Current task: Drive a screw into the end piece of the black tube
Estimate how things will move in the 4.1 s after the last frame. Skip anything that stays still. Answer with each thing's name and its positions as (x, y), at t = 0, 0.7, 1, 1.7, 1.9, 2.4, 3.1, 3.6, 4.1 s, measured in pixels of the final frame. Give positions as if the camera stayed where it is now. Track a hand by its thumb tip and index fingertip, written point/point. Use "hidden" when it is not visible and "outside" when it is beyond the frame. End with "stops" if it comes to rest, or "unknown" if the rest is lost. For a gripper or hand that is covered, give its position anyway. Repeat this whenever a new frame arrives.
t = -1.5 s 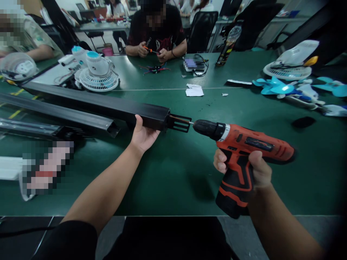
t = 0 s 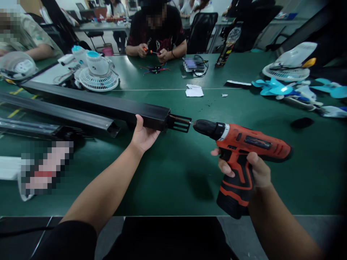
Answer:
right hand: (250, 152)/(220, 146) (224, 152)/(214, 151) (225, 153)/(214, 149) (237, 157)/(211, 153) (238, 157)/(212, 154) (255, 152)/(215, 148) (260, 151)/(218, 154) (258, 153)/(216, 152) (259, 152)/(217, 149)

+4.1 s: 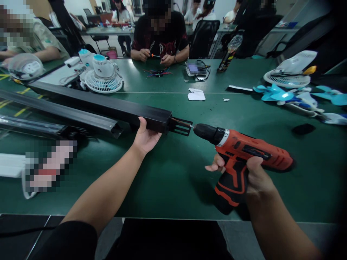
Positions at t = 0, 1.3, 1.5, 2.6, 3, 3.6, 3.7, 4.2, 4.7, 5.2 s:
right hand: (260, 156)/(219, 153) (233, 158)/(210, 151) (233, 156)/(210, 149) (236, 155)/(210, 156) (239, 156)/(216, 158) (242, 159)/(217, 155) (243, 160)/(217, 157) (241, 159)/(217, 155) (241, 158)/(216, 153) (245, 163)/(218, 159)

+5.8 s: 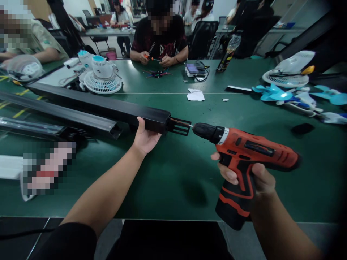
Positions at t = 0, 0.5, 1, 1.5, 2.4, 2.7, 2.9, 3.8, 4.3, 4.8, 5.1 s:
right hand: (258, 165)/(219, 151) (260, 151)/(214, 151) (250, 161)/(211, 158) (243, 160)/(217, 155) (246, 157)/(217, 149) (247, 157)/(216, 151) stops

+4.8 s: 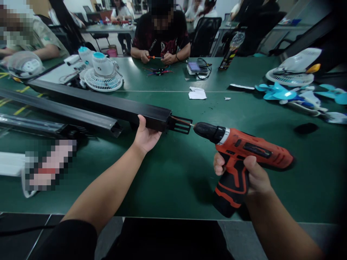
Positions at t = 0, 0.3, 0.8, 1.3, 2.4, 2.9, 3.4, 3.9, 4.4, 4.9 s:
right hand: (251, 155)/(218, 152) (251, 157)/(218, 150) (252, 155)/(218, 154) (251, 156)/(219, 155) (251, 156)/(218, 149) (252, 157)/(218, 152) (247, 155)/(219, 154) (250, 160)/(219, 152) (244, 158)/(219, 153) (248, 155)/(221, 151)

